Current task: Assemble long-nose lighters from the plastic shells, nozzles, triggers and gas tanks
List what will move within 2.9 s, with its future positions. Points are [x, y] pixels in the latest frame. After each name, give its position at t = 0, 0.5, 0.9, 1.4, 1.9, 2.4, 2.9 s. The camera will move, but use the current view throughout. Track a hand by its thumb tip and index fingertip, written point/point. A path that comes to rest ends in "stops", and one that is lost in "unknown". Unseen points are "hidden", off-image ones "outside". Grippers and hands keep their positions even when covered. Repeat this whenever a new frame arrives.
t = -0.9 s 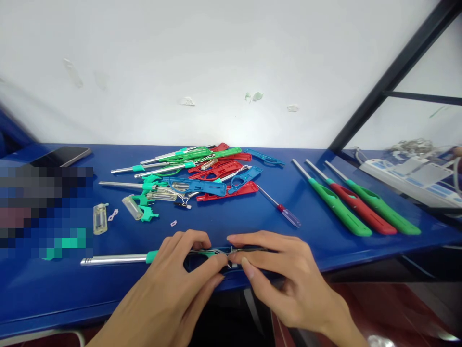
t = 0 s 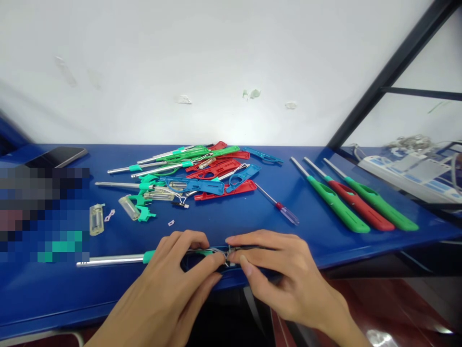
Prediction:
left hand: [202, 269]/[226, 256] [204, 268]/[222, 260] [205, 268]/[227, 255] [202, 267]/[226, 259] [202, 269]/[223, 260] [214, 263]/[224, 254] [211, 262]/[226, 258]
right hand: [244, 260]/[225, 267] [251, 238]/[248, 245] [253, 238]/[248, 248] [250, 237]/[248, 245] stops

